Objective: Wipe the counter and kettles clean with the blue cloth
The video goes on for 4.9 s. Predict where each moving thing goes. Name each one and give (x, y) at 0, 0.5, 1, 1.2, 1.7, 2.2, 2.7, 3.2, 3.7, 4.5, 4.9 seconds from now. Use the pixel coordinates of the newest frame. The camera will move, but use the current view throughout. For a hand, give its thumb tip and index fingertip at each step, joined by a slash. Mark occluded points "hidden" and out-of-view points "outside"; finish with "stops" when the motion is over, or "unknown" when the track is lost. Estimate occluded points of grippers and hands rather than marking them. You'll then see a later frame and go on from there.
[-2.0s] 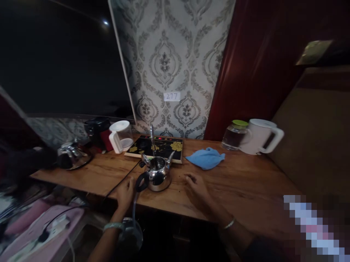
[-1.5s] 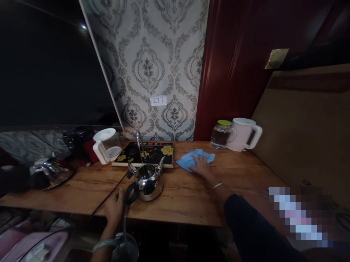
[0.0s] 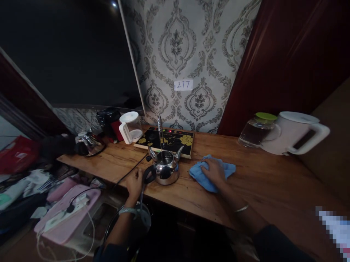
blue cloth: (211, 173) (208, 171) (206, 176) (204, 183) (222, 183) (216, 174) (216, 174) (217, 174) (217, 177) (215, 193) (216, 170)
right hand: (203, 165)/(201, 162) (198, 163)/(198, 163) (196, 170)/(195, 170) (195, 178)/(193, 177) (217, 173)/(215, 172) (202, 168)/(202, 162) (203, 168)/(203, 162) (203, 168)/(203, 163) (203, 171)/(203, 165) (209, 189)/(204, 183) (206, 161)/(207, 157)

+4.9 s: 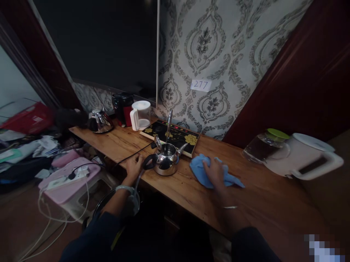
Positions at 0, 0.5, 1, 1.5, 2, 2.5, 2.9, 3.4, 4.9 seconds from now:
blue cloth: (213, 172) (206, 175) (194, 189) (208, 188) (215, 176) stops
left hand: (141, 156)/(142, 162) (142, 156)/(141, 163) (141, 156)/(142, 163) (141, 156)/(142, 163) (141, 156)/(142, 162) (140, 154)/(140, 161) (148, 158)/(146, 154) (151, 159)/(150, 161) (154, 167)/(155, 169)
right hand: (205, 163)/(207, 159) (190, 170)/(192, 165) (178, 191)/(176, 183) (201, 188)/(195, 180) (203, 168)/(205, 163) (204, 168)/(205, 163) (204, 168)/(206, 163) (204, 168)/(205, 163) (183, 172)/(183, 161)

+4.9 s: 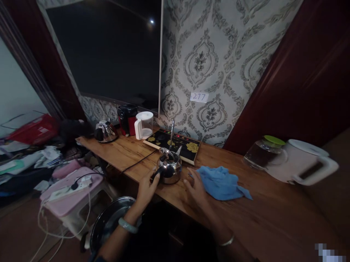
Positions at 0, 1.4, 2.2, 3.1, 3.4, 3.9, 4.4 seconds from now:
blue cloth: (221, 183) (221, 183) (221, 183) (218, 182) (214, 192) (201, 208) (208, 188)
left hand: (160, 174)/(160, 176) (164, 173)/(161, 158) (165, 177)/(159, 160) (161, 176)/(156, 163) (156, 182)/(156, 174) (183, 211)/(185, 195) (183, 207)/(189, 196)
right hand: (187, 179)/(187, 168) (175, 185)/(181, 165) (187, 177)/(180, 160) (213, 181)/(214, 171) (207, 194)/(207, 184) (198, 210)/(193, 196) (214, 194)/(214, 182)

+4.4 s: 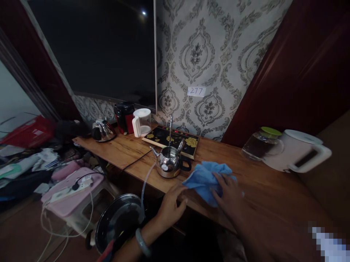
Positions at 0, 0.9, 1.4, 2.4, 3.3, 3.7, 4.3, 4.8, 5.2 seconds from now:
blue cloth: (209, 180) (216, 174) (219, 166) (230, 164) (209, 191) (210, 193) (200, 196) (197, 190) (196, 189)
left hand: (185, 200)/(190, 189) (198, 192)/(201, 190) (197, 195)/(201, 191) (199, 198)/(198, 192) (206, 198)/(203, 180) (201, 191)/(199, 181) (182, 192)/(186, 184) (189, 193)/(195, 182) (192, 188)/(194, 183)
right hand: (214, 185)/(214, 174) (206, 168)/(209, 161) (209, 158)/(213, 154) (224, 158)/(226, 156) (201, 186)/(202, 178) (202, 190)/(201, 179) (185, 193)/(185, 182) (190, 192)/(188, 174) (191, 189)/(187, 178)

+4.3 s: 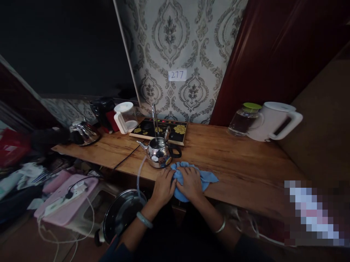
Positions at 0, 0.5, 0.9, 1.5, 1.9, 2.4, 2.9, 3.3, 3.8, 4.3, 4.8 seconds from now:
blue cloth: (190, 180) (187, 176) (187, 176) (186, 173) (185, 176) (184, 178) (184, 177) (184, 177) (182, 177) (178, 178) (161, 165)
left hand: (174, 179)/(177, 171) (181, 179)/(185, 168) (183, 174)/(184, 169) (183, 178)/(184, 170) (179, 181)/(181, 170) (157, 171)/(153, 166) (158, 166)/(150, 164) (158, 164)/(151, 163) (158, 163)/(151, 161) (169, 181)/(164, 170) (161, 174)/(153, 159)
right hand: (177, 179)/(176, 169) (182, 177)/(178, 162) (182, 174)/(178, 165) (182, 176)/(178, 166) (182, 182)/(180, 167) (181, 180)/(179, 167) (181, 180)/(180, 167) (181, 180)/(179, 167) (178, 179)/(176, 166) (173, 181)/(168, 170) (163, 167)/(159, 155)

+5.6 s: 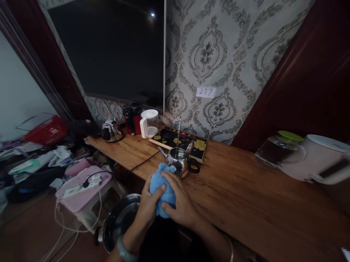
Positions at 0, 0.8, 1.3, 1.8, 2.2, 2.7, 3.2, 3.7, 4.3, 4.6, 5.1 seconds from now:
blue cloth: (163, 189) (162, 168) (159, 172) (164, 165) (158, 175) (135, 148) stops
left hand: (164, 184)/(160, 172) (163, 180)/(171, 164) (163, 183)/(171, 165) (165, 164)/(171, 149) (157, 177)/(166, 162) (136, 147)/(131, 137) (145, 151)/(137, 144) (155, 159)/(157, 161) (157, 160)/(159, 164) stops
right hand: (164, 203)/(160, 175) (203, 191)/(200, 182) (208, 193)/(203, 187) (207, 194)/(203, 188) (206, 194)/(202, 189) (206, 193)/(201, 189) (206, 194)/(201, 190) (205, 189)/(202, 180) (195, 172)/(198, 163) stops

